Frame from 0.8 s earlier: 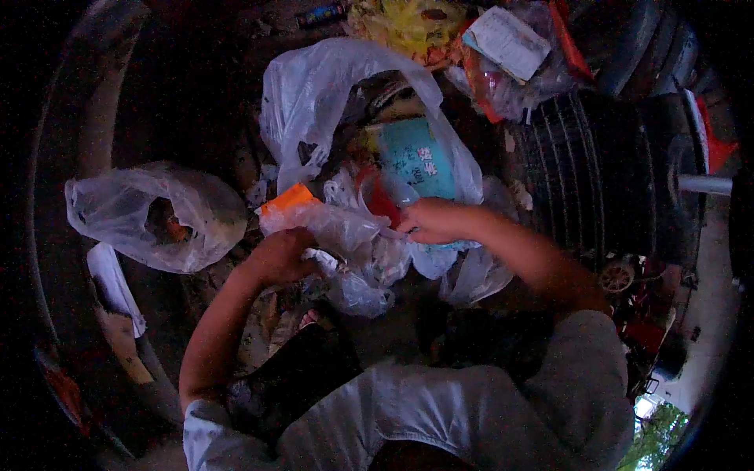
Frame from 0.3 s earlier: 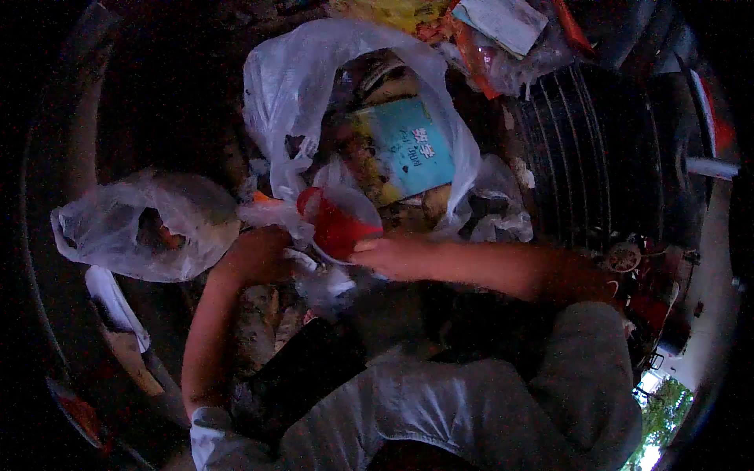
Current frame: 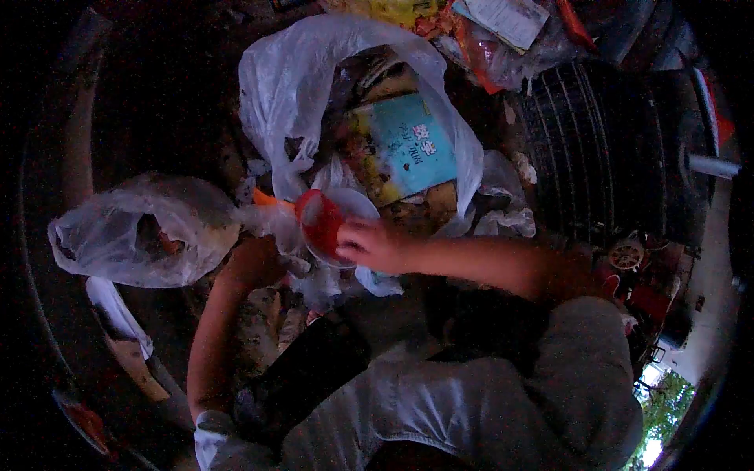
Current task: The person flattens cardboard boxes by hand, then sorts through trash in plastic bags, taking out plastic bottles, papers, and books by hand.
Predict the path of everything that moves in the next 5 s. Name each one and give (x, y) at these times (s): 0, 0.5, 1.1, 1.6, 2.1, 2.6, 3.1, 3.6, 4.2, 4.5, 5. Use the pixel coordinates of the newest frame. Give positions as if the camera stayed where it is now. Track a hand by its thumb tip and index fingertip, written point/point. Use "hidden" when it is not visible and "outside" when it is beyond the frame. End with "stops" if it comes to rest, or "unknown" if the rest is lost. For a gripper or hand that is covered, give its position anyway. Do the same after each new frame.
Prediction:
large white plastic bag: (306, 73) (306, 73) (318, 77) (327, 106) (358, 82) (357, 93) (351, 88) (352, 98) (364, 85) (360, 83) (370, 79)
red and clear plastic cup: (335, 226) (291, 240) stops
blue and yellow textbook: (395, 148) (393, 146) (394, 172) (400, 207) (400, 207) (400, 207) (382, 202) (455, 187) (550, 178) (491, 246) (491, 246)
crumpled white wrapper: (292, 266) (308, 277) (335, 293) (298, 215) (249, 116) (371, 237) (284, 168) (267, 162) (241, 178) (225, 189) (299, 233)
clear plastic bag with orange packet: (278, 230) (280, 229) (248, 264) stops
left hand: (285, 273)/(274, 253) (273, 279)/(271, 260) (320, 292)/(341, 258) (285, 226)/(281, 198) (250, 143)/(261, 133) (351, 227)/(364, 198) (282, 175)/(267, 152) (259, 171)/(250, 155) (242, 191)/(246, 173) (220, 204)/(222, 183) (285, 211)/(288, 181)
right hand: (343, 254)/(342, 244) (399, 123)/(388, 103) (402, 135)/(393, 118) (413, 175)/(403, 161) (400, 139)/(390, 123) (404, 158)/(383, 150) (372, 156)/(369, 145) (502, 171)/(495, 159) (603, 212)/(603, 183) (555, 176)/(556, 169) (360, 215)/(357, 193)

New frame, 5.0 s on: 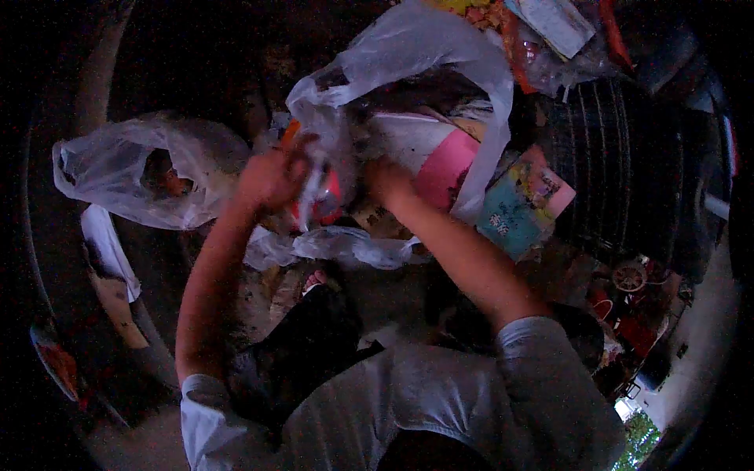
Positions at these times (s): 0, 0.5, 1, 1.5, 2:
large white plastic bag: (406, 53) (408, 56) (395, 99) (337, 159) (341, 169)
pink textbook: (430, 159) (406, 139) (485, 180) (440, 191) (517, 217)
left hand: (303, 164)/(310, 137) (328, 153)/(323, 142) (281, 181)/(270, 172) (288, 201)/(279, 194) (238, 187)/(231, 181)
right hand: (373, 187)/(373, 166) (435, 155)/(432, 139) (512, 151)/(512, 137) (554, 172)/(551, 151) (609, 190)/(602, 160)

